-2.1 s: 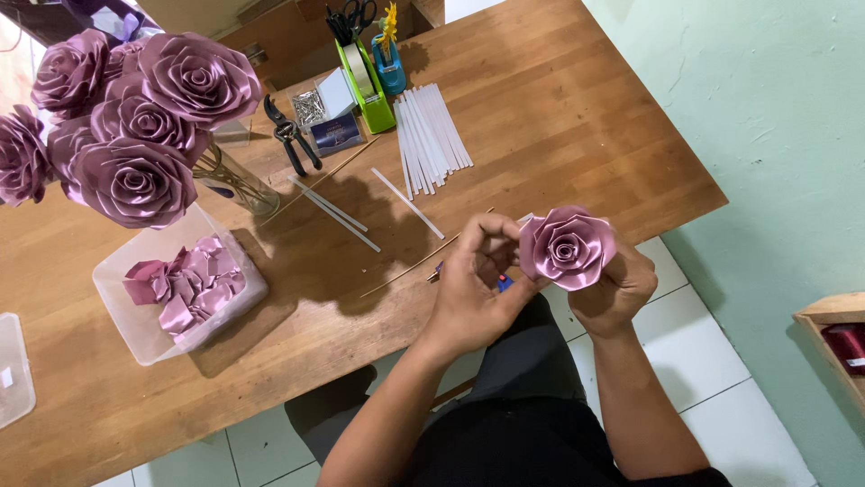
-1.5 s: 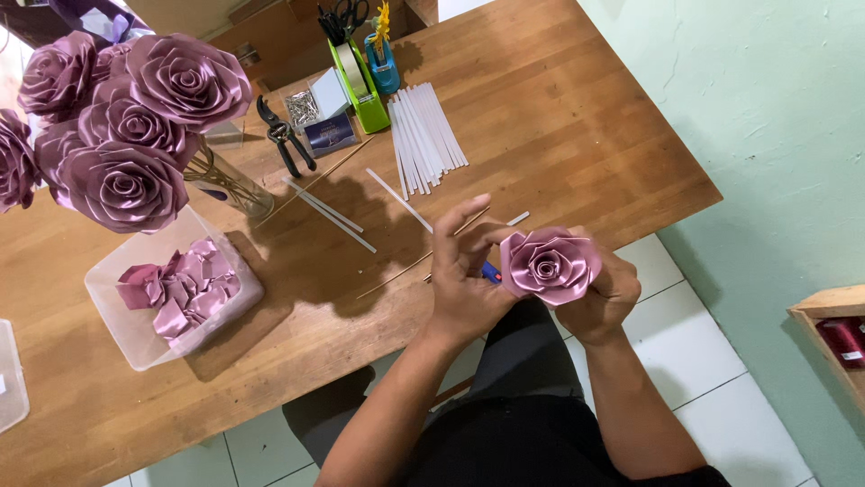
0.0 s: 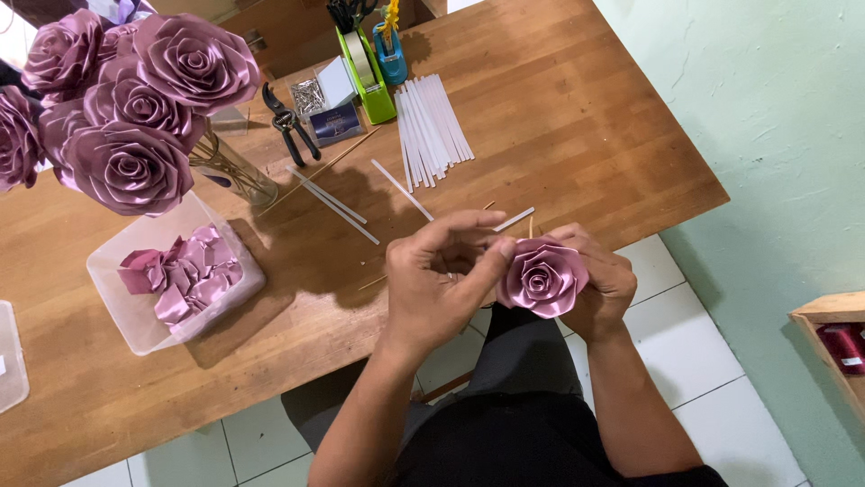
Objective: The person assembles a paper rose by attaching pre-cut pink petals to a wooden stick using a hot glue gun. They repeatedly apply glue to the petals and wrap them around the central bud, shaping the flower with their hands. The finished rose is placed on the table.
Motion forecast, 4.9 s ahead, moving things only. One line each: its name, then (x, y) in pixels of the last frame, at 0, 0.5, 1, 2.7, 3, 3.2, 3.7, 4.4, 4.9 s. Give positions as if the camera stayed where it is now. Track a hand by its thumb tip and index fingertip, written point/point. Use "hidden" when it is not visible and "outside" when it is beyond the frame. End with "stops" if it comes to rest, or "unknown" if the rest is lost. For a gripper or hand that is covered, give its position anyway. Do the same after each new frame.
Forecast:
pink rose on a wooden stick: (542, 277) (534, 268) (543, 267) (518, 197) stops
blue hot glue gun: (460, 255) (460, 255) (460, 255) (482, 256) (476, 259) (480, 266) (578, 235) (616, 218) (588, 226)
pink petal: hidden hidden hidden hidden hidden hidden (488, 224) (552, 230) (531, 245)
left hand: (509, 244)/(503, 213) (414, 222)/(525, 196) (409, 221)/(531, 183) unknown
right hand: (523, 265)/(533, 266) (543, 264)/(529, 258) (592, 255)/(553, 248) (487, 276)/(488, 253) (481, 282)/(483, 259) (480, 295)/(479, 274) (551, 245)/(536, 238) (565, 241)/(579, 227) (534, 255)/(554, 239)

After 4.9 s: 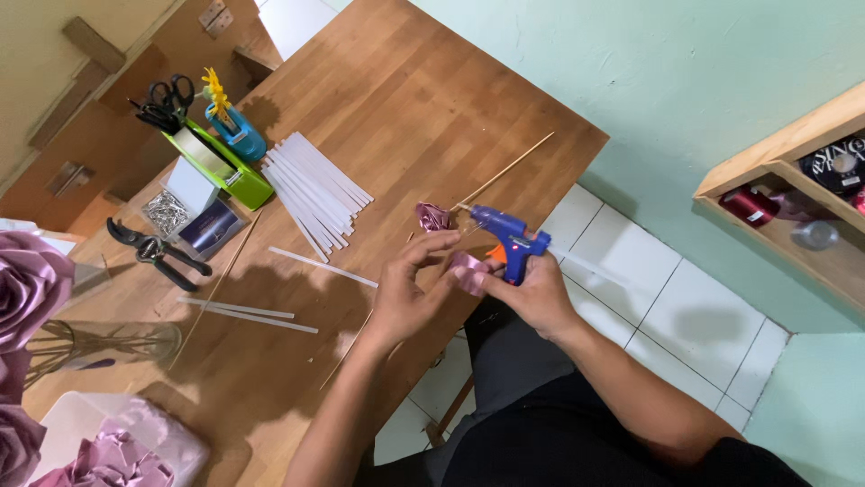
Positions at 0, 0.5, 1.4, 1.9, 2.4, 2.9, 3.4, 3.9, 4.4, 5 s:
pink rose on a wooden stick: (434, 216) (434, 216) (434, 216) (434, 216) (434, 216) (434, 216) (434, 216) (416, 233) (404, 321) (396, 323)
blue hot glue gun: (511, 235) (514, 221) (474, 258) (486, 247) (484, 241) (414, 307) (405, 371) stops
pink petal: (468, 272) (473, 271) (433, 232) (439, 238) (441, 242) (402, 269) (368, 299) (353, 306) (351, 329) (350, 349)
left hand: (464, 270)/(460, 236) (456, 278)/(465, 263) (427, 244)/(425, 231) (432, 254)/(428, 233) (432, 258)/(426, 231) (391, 286)/(382, 269) (364, 312)/(357, 305) (345, 322)/(348, 319) (351, 349)/(351, 350) (377, 381)/(355, 361)
right hand: (475, 277)/(486, 251) (483, 258)/(489, 246) (477, 280)/(497, 284) (489, 264)/(510, 273) (492, 256)/(501, 271) (432, 304)/(442, 306) (449, 238)/(454, 241) (431, 234)/(431, 228) (384, 308)/(359, 299) (372, 325)/(382, 313)

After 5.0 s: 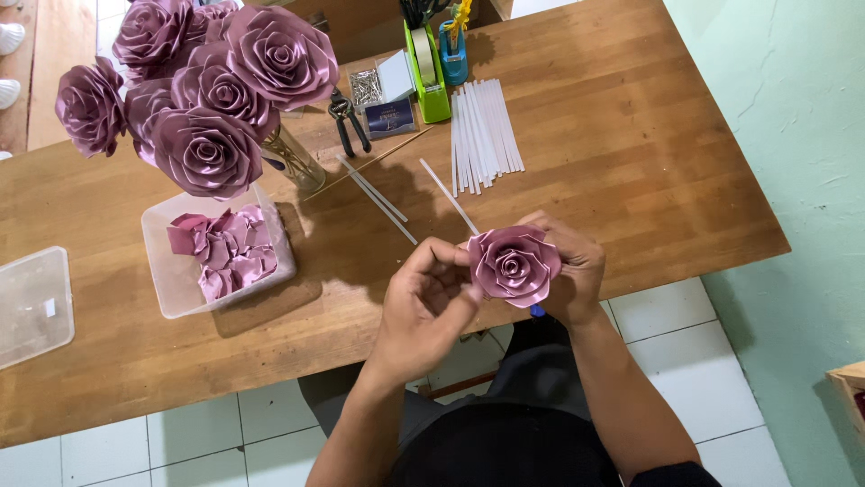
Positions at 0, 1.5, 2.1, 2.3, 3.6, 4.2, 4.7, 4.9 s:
pink rose on a wooden stick: (515, 265) (498, 299) (509, 286) (511, 285) (506, 312) (503, 291) (506, 296) (509, 271)
left hand: (483, 292)/(476, 267) (488, 292)/(416, 237) (463, 294)/(453, 281) (467, 289)/(439, 239) (474, 299)/(413, 250) (410, 273)/(472, 229) (366, 275)/(484, 214) (371, 274)/(456, 214)
right hand: (495, 255)/(506, 252) (483, 291)/(493, 283) (492, 275)/(504, 272) (494, 273)/(505, 272) (489, 299)/(489, 290) (486, 288)/(493, 273) (521, 284)/(499, 271) (501, 271)/(505, 249)

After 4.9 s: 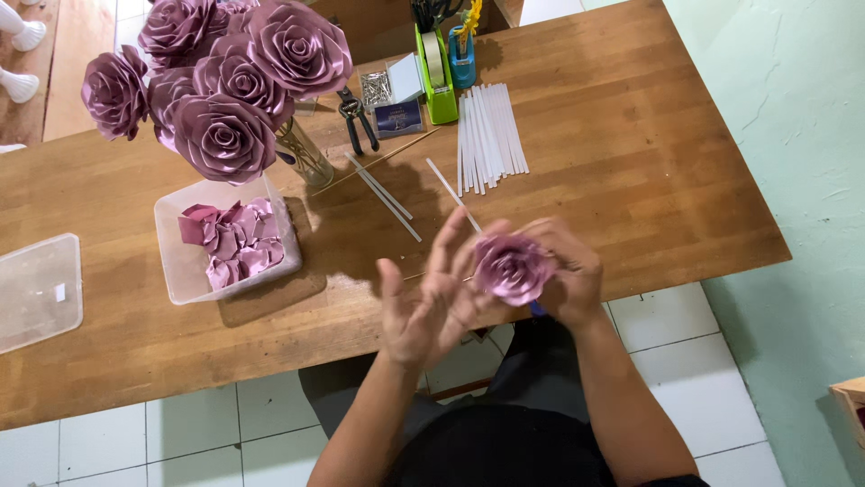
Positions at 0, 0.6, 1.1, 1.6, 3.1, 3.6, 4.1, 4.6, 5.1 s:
pink rose on a wooden stick: (514, 268) (535, 237) stops
small pale blue card: hidden hidden hidden hidden (269, 336) (163, 310) (120, 223) (105, 208) (91, 212)
left hand: (380, 260)/(464, 208) (395, 256)/(398, 256) (421, 108)/(416, 103) (415, 97)/(414, 95) (267, 368)/(269, 358) (176, 327)/(177, 341) (157, 247)/(131, 236) (154, 233)/(115, 221) (155, 234)/(109, 229)
right hand: (506, 265)/(511, 244) (561, 228)/(557, 226) (641, 215)/(641, 207) (640, 214)/(640, 206) (645, 215)/(644, 209) (643, 216)/(641, 209) stops

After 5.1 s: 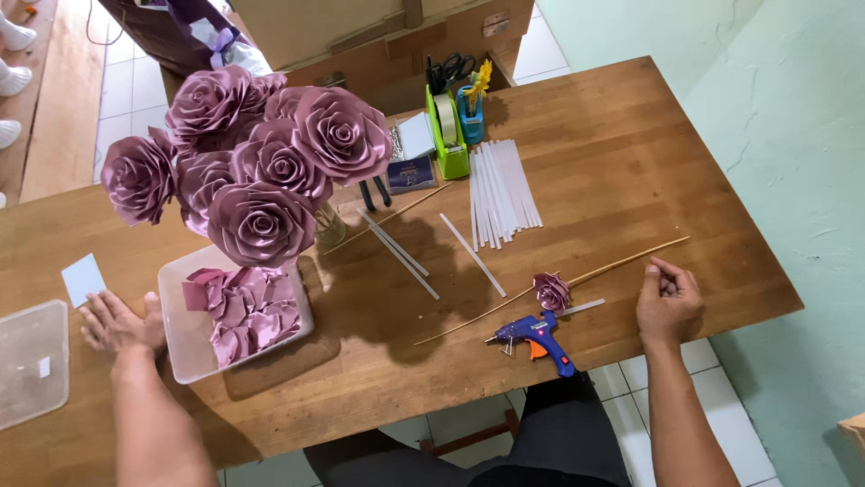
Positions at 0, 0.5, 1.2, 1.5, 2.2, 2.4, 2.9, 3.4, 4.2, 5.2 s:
blue hot glue gun: (532, 334) (532, 334) (532, 334) (532, 334) (532, 334) (532, 334) (532, 334) (537, 334) (544, 334) (681, 366)
pink petal: hidden hidden hidden hidden (213, 295) (210, 297) (423, 305) (529, 338) (504, 327) (622, 297)
left hand: (151, 298)/(100, 293) (152, 345)/(120, 336) (316, 366)/(315, 385) (260, 292)/(234, 283) (225, 297)/(223, 288) (222, 297)/(215, 285) (405, 303)/(393, 289) (524, 355)/(521, 340) (497, 335)/(484, 310) (612, 299)/(611, 282)
right hand: (656, 268)/(653, 259) (656, 268)/(654, 261) (659, 268)/(658, 261) (658, 269)/(660, 262) (660, 269)/(663, 262) (659, 270)/(661, 262) (629, 280)/(632, 272) (537, 334)/(527, 320) (556, 359)/(559, 338) (666, 371)/(673, 377)

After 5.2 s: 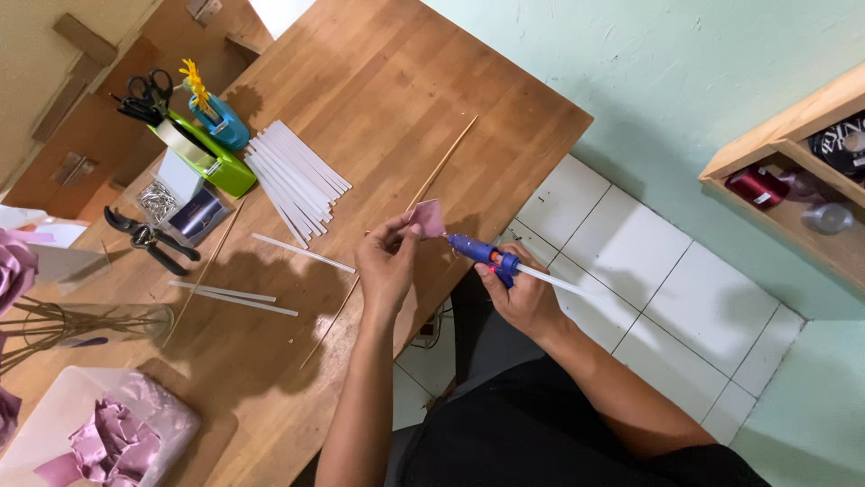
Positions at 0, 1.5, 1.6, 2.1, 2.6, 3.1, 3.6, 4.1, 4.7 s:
pink rose on a wooden stick: (412, 207) (412, 207) (412, 207) (412, 207) (412, 207) (394, 257) (479, 220) (527, 242) (521, 229)
blue hot glue gun: (484, 254) (517, 231) (536, 214) (456, 264) (436, 264) (433, 258) stops
pink petal: (426, 219) (458, 227) (457, 224) (453, 201) (446, 183) (404, 167) (383, 159) (437, 195) (443, 208)
left hand: (418, 227)/(411, 212) (449, 230)/(448, 212) (447, 229)/(445, 211) (446, 210)/(439, 192) (434, 188)/(430, 173) (392, 173)/(386, 161) (371, 172)/(364, 165) (418, 202)/(418, 205) (429, 212)/(431, 217)
right hand: (479, 265)/(492, 263) (504, 243)/(517, 251) (518, 229)/(518, 243) (452, 280)/(463, 274) (441, 276)/(456, 269) (412, 213)/(401, 215) (485, 175)/(471, 166) (474, 217)/(486, 189) (474, 200)/(489, 195)

